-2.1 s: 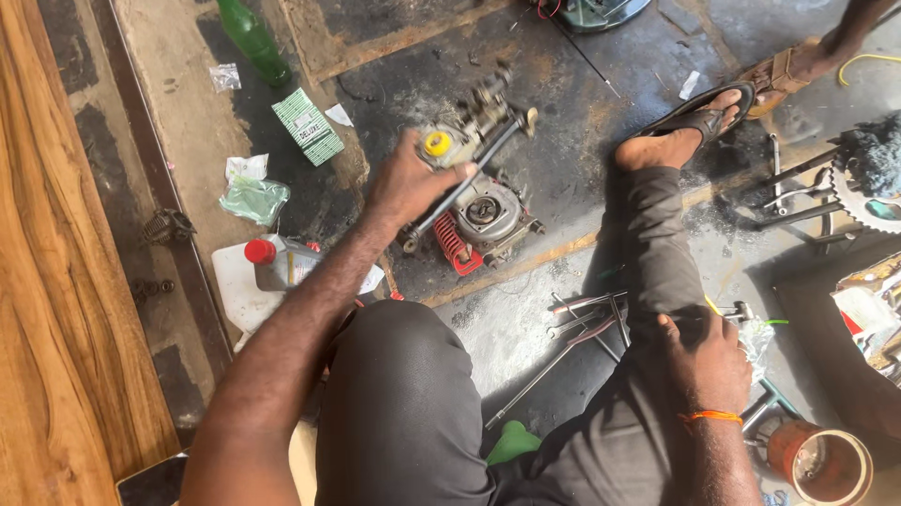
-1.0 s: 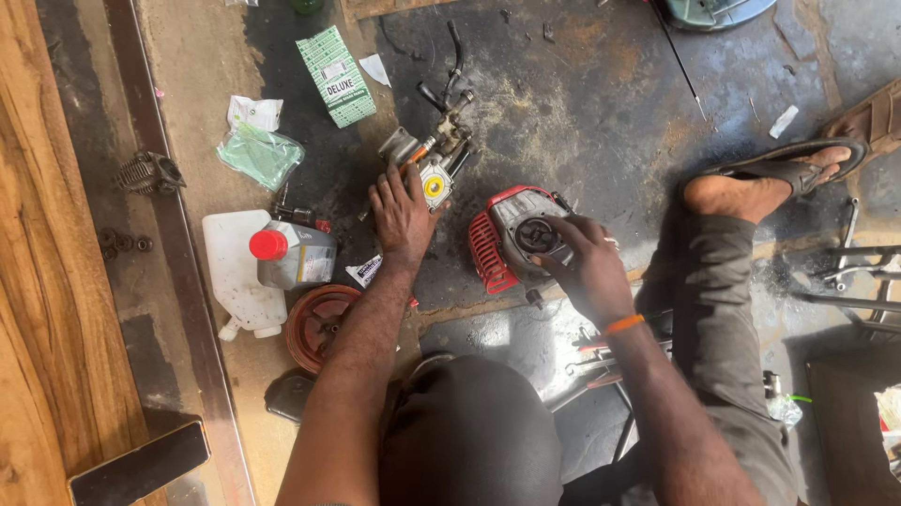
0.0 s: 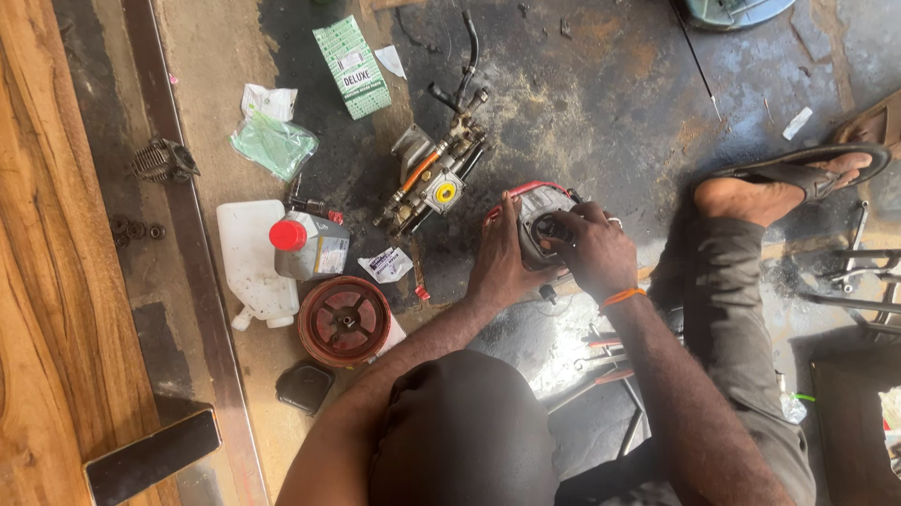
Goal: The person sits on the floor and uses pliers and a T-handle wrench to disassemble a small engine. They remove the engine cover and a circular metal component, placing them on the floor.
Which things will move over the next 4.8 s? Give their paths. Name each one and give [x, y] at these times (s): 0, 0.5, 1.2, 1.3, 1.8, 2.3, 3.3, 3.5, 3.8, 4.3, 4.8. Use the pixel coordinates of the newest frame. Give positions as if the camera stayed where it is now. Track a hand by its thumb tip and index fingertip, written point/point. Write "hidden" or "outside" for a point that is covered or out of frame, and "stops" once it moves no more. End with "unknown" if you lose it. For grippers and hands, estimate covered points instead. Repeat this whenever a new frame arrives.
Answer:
small engine with red cover: [539, 229] [539, 229] [534, 252] [535, 245] [540, 252] [535, 251] [537, 249] [537, 247] [539, 247] [535, 247] [526, 240]
left hand: [566, 277]/[504, 195] [565, 275]/[507, 196] [523, 317]/[479, 236] [468, 335]/[423, 268] [512, 329]/[468, 307] [559, 296]/[537, 285] [566, 299]/[550, 290] [569, 298]/[547, 289] [569, 297]/[545, 289] [565, 300]/[543, 292] [558, 287]/[528, 282]
right hand: [549, 246]/[557, 219] [548, 248]/[556, 219] [545, 287]/[562, 251] [549, 288]/[567, 254] [550, 285]/[570, 252] [548, 289]/[566, 258] [552, 290]/[569, 253] [552, 288]/[569, 253] [552, 288]/[571, 251] [547, 287]/[567, 251] [539, 284]/[554, 246]

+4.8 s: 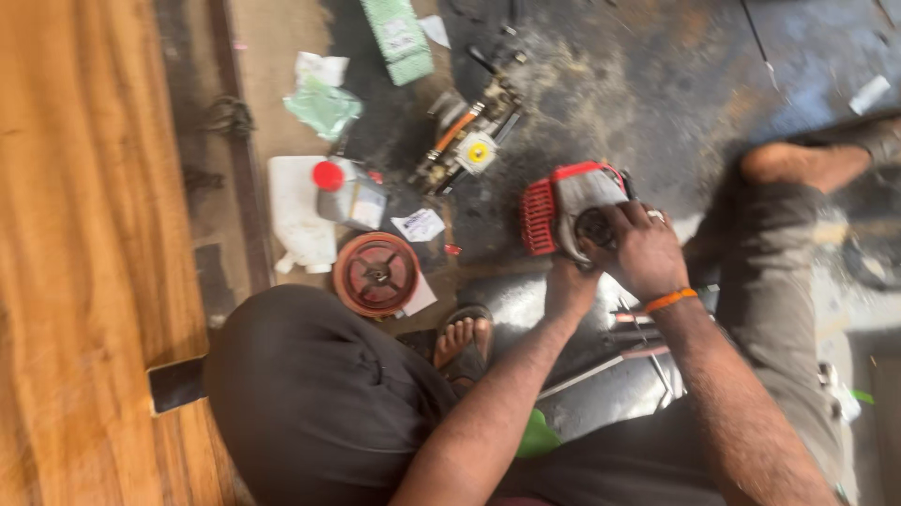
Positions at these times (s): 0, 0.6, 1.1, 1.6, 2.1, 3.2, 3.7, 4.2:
small engine with red cover: [576, 212] [578, 217] [583, 219] [578, 215] [578, 212] [592, 216] [599, 211] [601, 214]
left hand: [605, 261]/[575, 256] [610, 257]/[578, 257] [541, 219]/[535, 242] [491, 196]/[479, 217] [552, 233]/[520, 237] [603, 278]/[540, 214] [593, 273]/[544, 215] [588, 273]/[545, 218]
right hand: [585, 248]/[604, 212] [590, 249]/[609, 231] [615, 247]/[636, 235] [616, 250]/[626, 252] [609, 258]/[607, 270] [576, 302]/[579, 288] [801, 421]/[855, 405] [767, 407]/[838, 394]

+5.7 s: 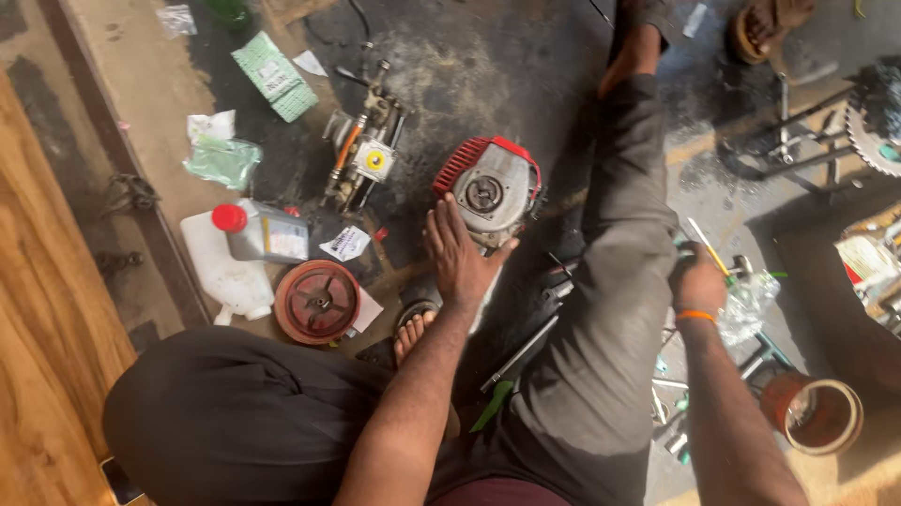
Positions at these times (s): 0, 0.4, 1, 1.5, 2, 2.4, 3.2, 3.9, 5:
small engine with red cover: [489, 187] [495, 184] [495, 184] [492, 179] [497, 173] stops
teal-handled screwdriver: hidden [597, 150] [516, 169] [554, 161] stops
green-handled screwdriver with yellow shaft: [715, 256] [715, 256] [715, 256] [715, 256] [715, 256] [715, 256] [735, 245] [737, 297] [724, 344]
left hand: [515, 242]/[444, 198] [515, 238]/[448, 198] [514, 240]/[451, 199] [509, 235]/[445, 190] [510, 230]/[448, 185] [511, 227]/[447, 184] [508, 230]/[448, 185] [514, 222]/[454, 178] [513, 224]/[455, 178]
right hand: [688, 256]/[692, 239] [621, 161]/[630, 153] [536, 178]/[542, 158] [714, 259]/[720, 251] [664, 315]/[668, 314] [641, 300]/[647, 295] [715, 264]/[729, 250] [753, 307]/[732, 296] [698, 353]/[696, 340]

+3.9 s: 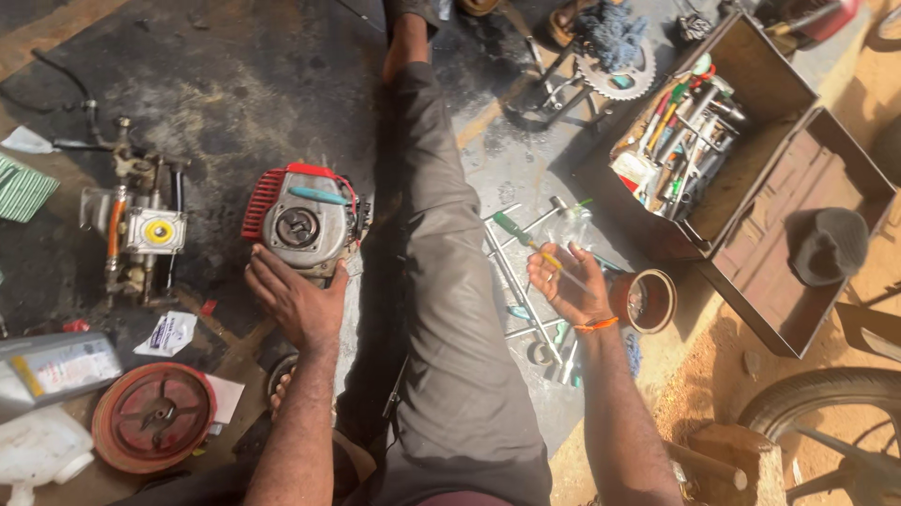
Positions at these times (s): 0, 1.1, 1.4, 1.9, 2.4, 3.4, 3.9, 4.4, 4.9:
small engine with red cover: [303, 218] [304, 221] [315, 222] [323, 228] [318, 230] [317, 226] [327, 225] [319, 225] [318, 225]
green-handled screwdriver with yellow shaft: [542, 253] [564, 287] [569, 290] [597, 330] [363, 272] [373, 237] [402, 224] [346, 252] [351, 234]
left hand: [343, 264]/[257, 248] [344, 266]/[258, 248] [352, 268]/[270, 250] [364, 273]/[274, 254] [365, 268]/[275, 259] [359, 280]/[279, 261] [358, 289]/[279, 258] stops
right hand: [564, 252]/[547, 250] [556, 302]/[550, 292] [578, 296]/[566, 301] [584, 302]/[572, 297] [366, 278]/[375, 279] [394, 248]/[386, 233] [400, 235]/[407, 222] [355, 262]/[369, 258] [360, 244]/[370, 236]

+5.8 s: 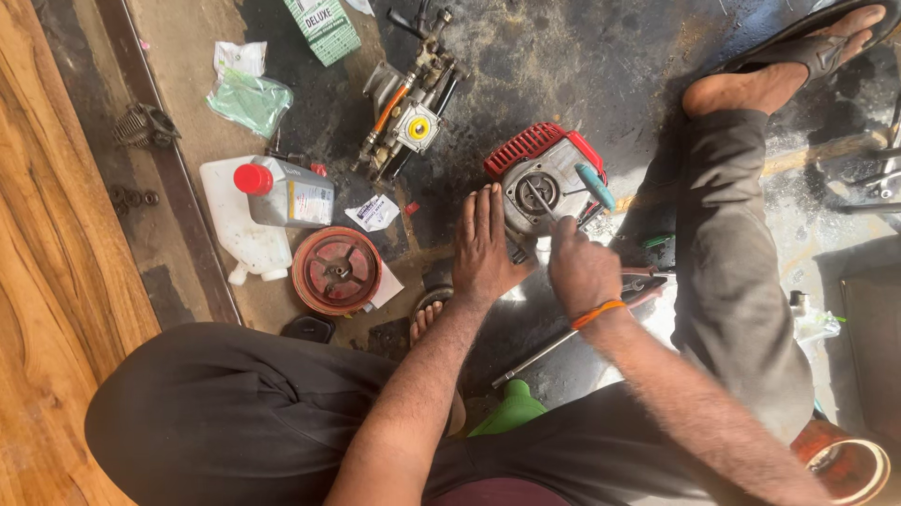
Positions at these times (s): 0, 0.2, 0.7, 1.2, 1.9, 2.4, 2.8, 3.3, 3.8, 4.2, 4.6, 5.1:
green-handled screwdriver with yellow shaft: [558, 222] [563, 211] [579, 219] [563, 226] [586, 217] [580, 229] [553, 235] [588, 206] [586, 253] [854, 329] [699, 351] [711, 342]
left hand: [540, 258]/[491, 190] [532, 258]/[488, 186] [523, 258]/[488, 184] [525, 253]/[486, 184] [528, 255]/[488, 186] [524, 255]/[485, 184] [530, 254]/[486, 184] [530, 251]/[485, 184] [525, 254]/[488, 183] [534, 249]/[497, 178] [535, 236]/[489, 167] [537, 234]/[492, 167]
right hand: [553, 231]/[570, 240] [567, 228]/[576, 221] [592, 239]/[584, 198] [562, 233]/[577, 237] [594, 231]/[596, 213] [585, 254]/[594, 230] [551, 243]/[564, 249] [598, 223]/[584, 199] [578, 262]/[592, 258] [818, 335]/[823, 334] [713, 393]/[715, 388] [735, 428]/[733, 430]

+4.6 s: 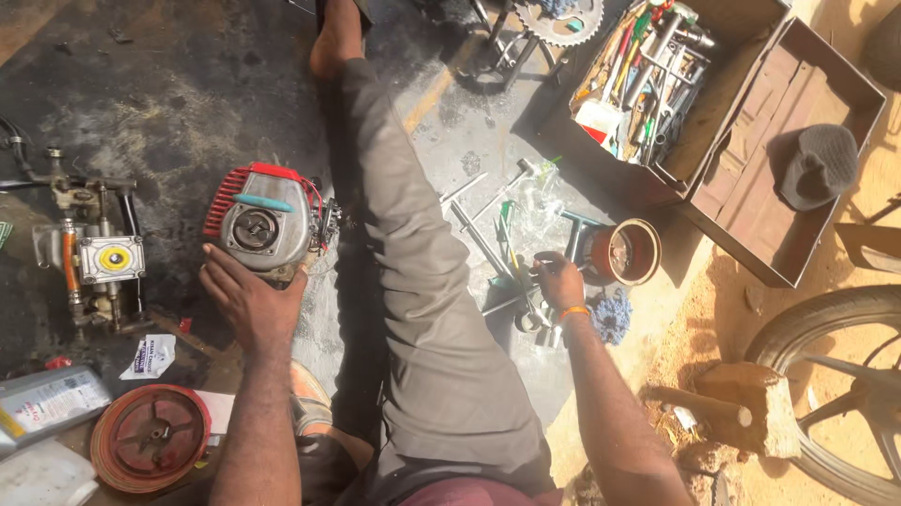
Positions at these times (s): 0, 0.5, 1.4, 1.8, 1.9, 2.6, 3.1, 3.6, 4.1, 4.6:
small engine with red cover: [265, 219] [269, 215] [265, 224] [261, 217] [262, 217] [254, 214] [283, 220] [281, 209] [278, 208] [272, 201]
teal T-handle wrench: [574, 243] [579, 248] [276, 197] [243, 177] [244, 176] [262, 159] [115, 216] [253, 157] [206, 144] [207, 139]
left hand: [305, 268]/[206, 248] [308, 265]/[210, 246] [313, 271]/[208, 250] [314, 263]/[208, 247] [316, 261]/[210, 247] [319, 255]/[220, 250] [304, 276]/[218, 235] [306, 266]/[222, 224] [308, 263]/[222, 223] [311, 256]/[221, 223]
right hand: [536, 264]/[537, 260] [568, 274]/[571, 276] [274, 122]/[303, 172] [221, 107]/[246, 145] [218, 102]/[240, 134] [249, 93]/[269, 84] [115, 224]/[92, 211] [211, 78]/[191, 117] [165, 61]/[200, 125] [174, 71]/[189, 108]

